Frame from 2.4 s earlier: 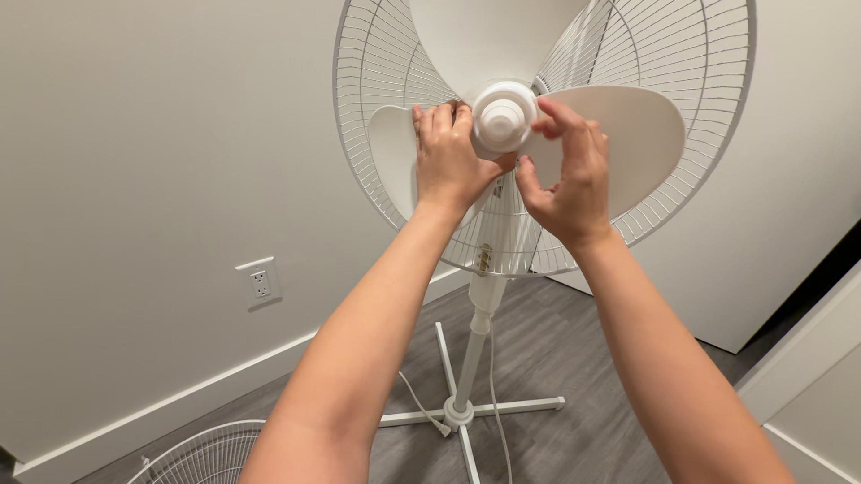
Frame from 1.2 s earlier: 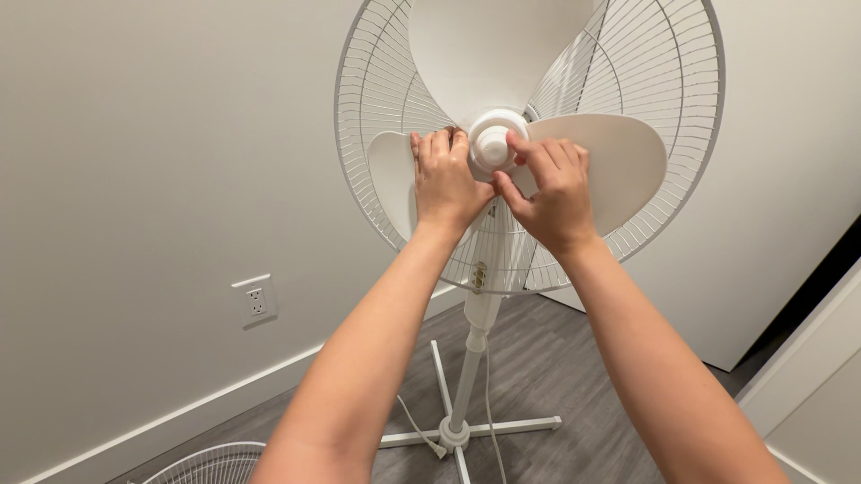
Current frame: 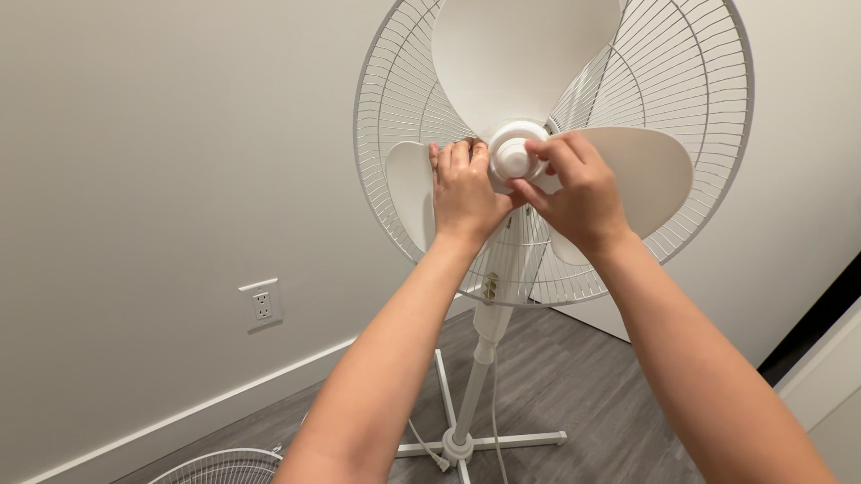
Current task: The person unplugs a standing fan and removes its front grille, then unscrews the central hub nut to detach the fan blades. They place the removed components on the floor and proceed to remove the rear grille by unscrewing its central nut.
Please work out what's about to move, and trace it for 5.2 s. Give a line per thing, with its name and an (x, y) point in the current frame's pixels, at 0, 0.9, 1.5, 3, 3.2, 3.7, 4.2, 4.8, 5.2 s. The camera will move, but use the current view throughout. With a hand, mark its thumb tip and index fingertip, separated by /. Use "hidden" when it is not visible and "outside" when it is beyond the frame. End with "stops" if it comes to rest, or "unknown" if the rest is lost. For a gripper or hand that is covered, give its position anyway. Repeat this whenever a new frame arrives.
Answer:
right hand: (513, 184)/(528, 143) (508, 182)/(521, 137) (528, 187)/(507, 143) (516, 189)/(524, 142) (529, 187)/(513, 137) (521, 185)/(504, 145) (544, 175)/(521, 147) (532, 188)/(525, 141) (526, 192)/(526, 135)

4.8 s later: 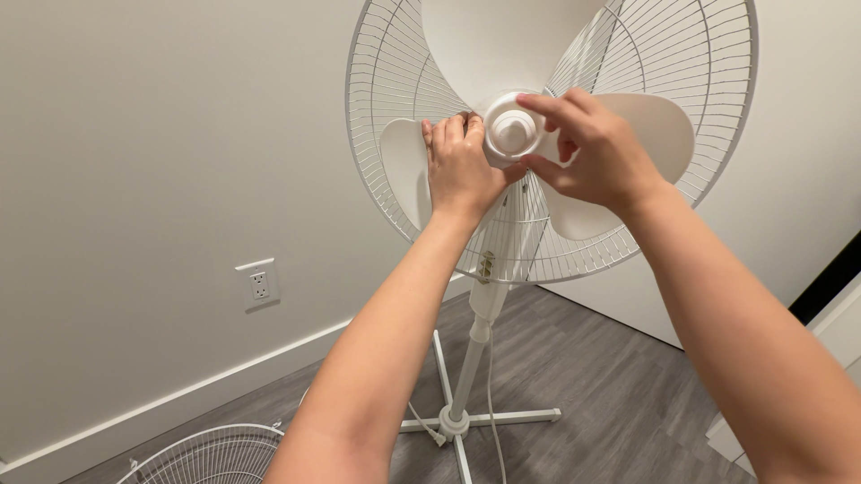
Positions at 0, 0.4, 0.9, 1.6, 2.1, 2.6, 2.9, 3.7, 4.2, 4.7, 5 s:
right hand: (531, 164)/(524, 114) (525, 168)/(525, 108) (512, 164)/(507, 121) (515, 165)/(516, 123) (509, 161)/(526, 119) (511, 159)/(516, 117) (521, 160)/(519, 112) (524, 157)/(516, 124) (523, 164)/(529, 111) (521, 159)/(528, 127) (527, 162)/(514, 105)

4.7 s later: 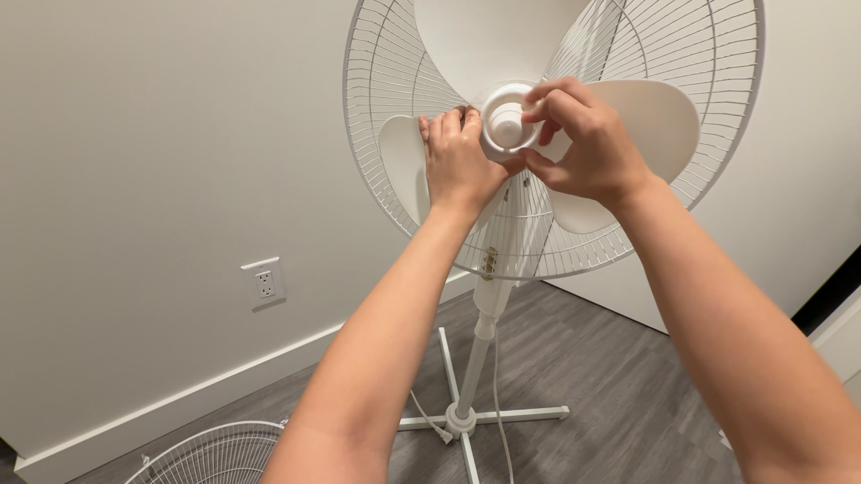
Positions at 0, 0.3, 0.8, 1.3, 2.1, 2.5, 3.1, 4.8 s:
white round hub cap nut: (507, 125) (509, 124) (506, 126) (507, 127) (506, 124) (509, 121) (677, 107) (617, 397)
left hand: (529, 162)/(474, 110) (525, 164)/(474, 111) (527, 161)/(473, 113) (526, 162)/(473, 113) (519, 158)/(472, 112) (519, 161)/(473, 112) (521, 165)/(475, 113) (552, 356)/(545, 324)
right hand: (524, 154)/(530, 121) (530, 157)/(516, 99) (533, 155)/(535, 131) (525, 152)/(524, 122) (502, 154)/(531, 117) (500, 144)/(515, 100) (714, 104)/(688, 75) (597, 409)/(631, 377)

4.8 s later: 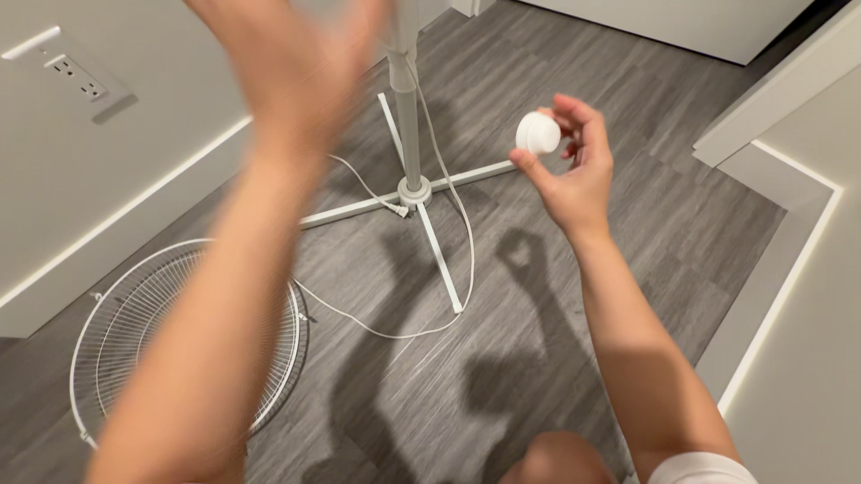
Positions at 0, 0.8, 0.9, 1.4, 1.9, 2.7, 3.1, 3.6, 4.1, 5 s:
white round hub cap nut: (538, 133) (502, 237) (499, 235) (505, 246) stops
left hand: (421, 86)/(390, 27) (368, 277)/(362, 270) (359, 275)/(352, 268) (368, 264)/(361, 258) (351, 247)/(343, 238) (205, 32)/outside outside outside outside outside
right hand: (511, 153)/(559, 102) (493, 250)/(506, 230) (492, 249)/(505, 230) (493, 255)/(517, 223) (507, 221)/(533, 189) outside unknown

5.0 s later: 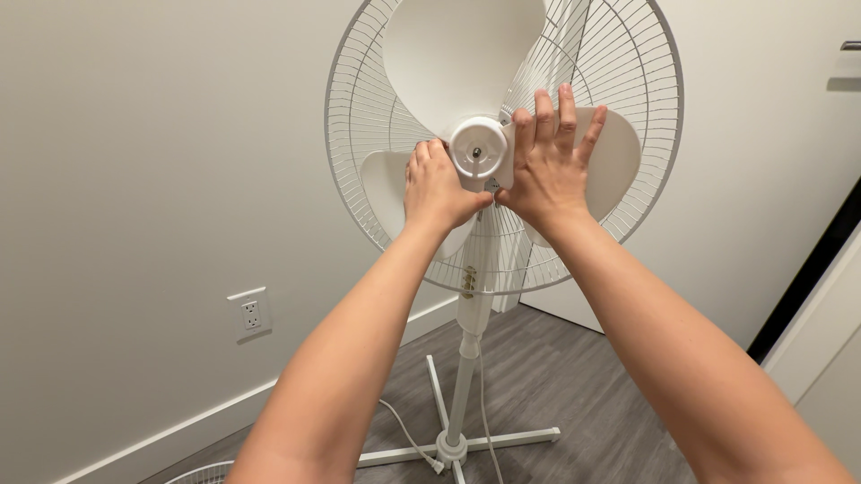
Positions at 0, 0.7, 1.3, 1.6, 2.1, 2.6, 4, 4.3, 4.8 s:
white three-blade fan propeller: (479, 148) (476, 152) (481, 159) (446, 206) (349, 368) outside outside outside outside
left hand: (490, 200)/(437, 143) (486, 201)/(439, 152) (489, 212)/(439, 154) (455, 258)/(403, 200) (368, 419)/(306, 365) outside outside outside outside
right hand: (498, 192)/(523, 115) (495, 199)/(519, 120) (498, 212)/(528, 129) (466, 258)/(490, 176) (380, 408)/(388, 335) outside/(447, 466) outside outside outside

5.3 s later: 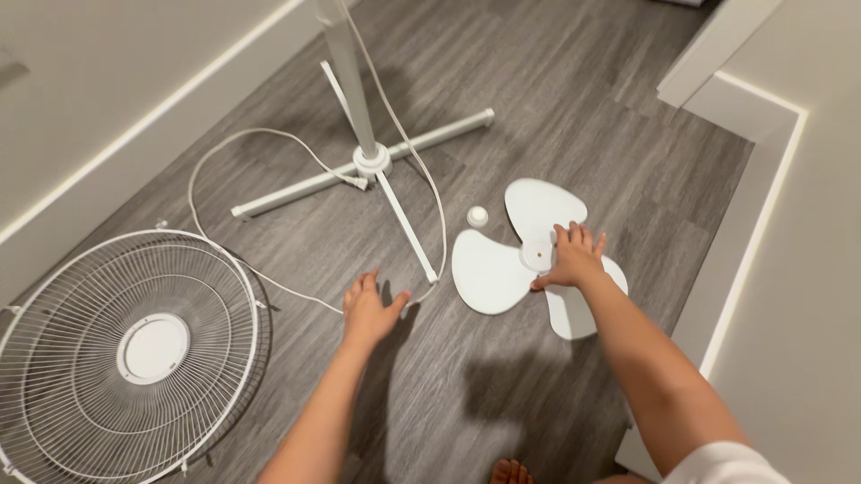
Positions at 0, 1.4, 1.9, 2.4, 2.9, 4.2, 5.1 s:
left hand: (406, 296)/(370, 269) outside outside outside outside outside outside
right hand: (535, 292)/(559, 227) outside outside outside outside unknown

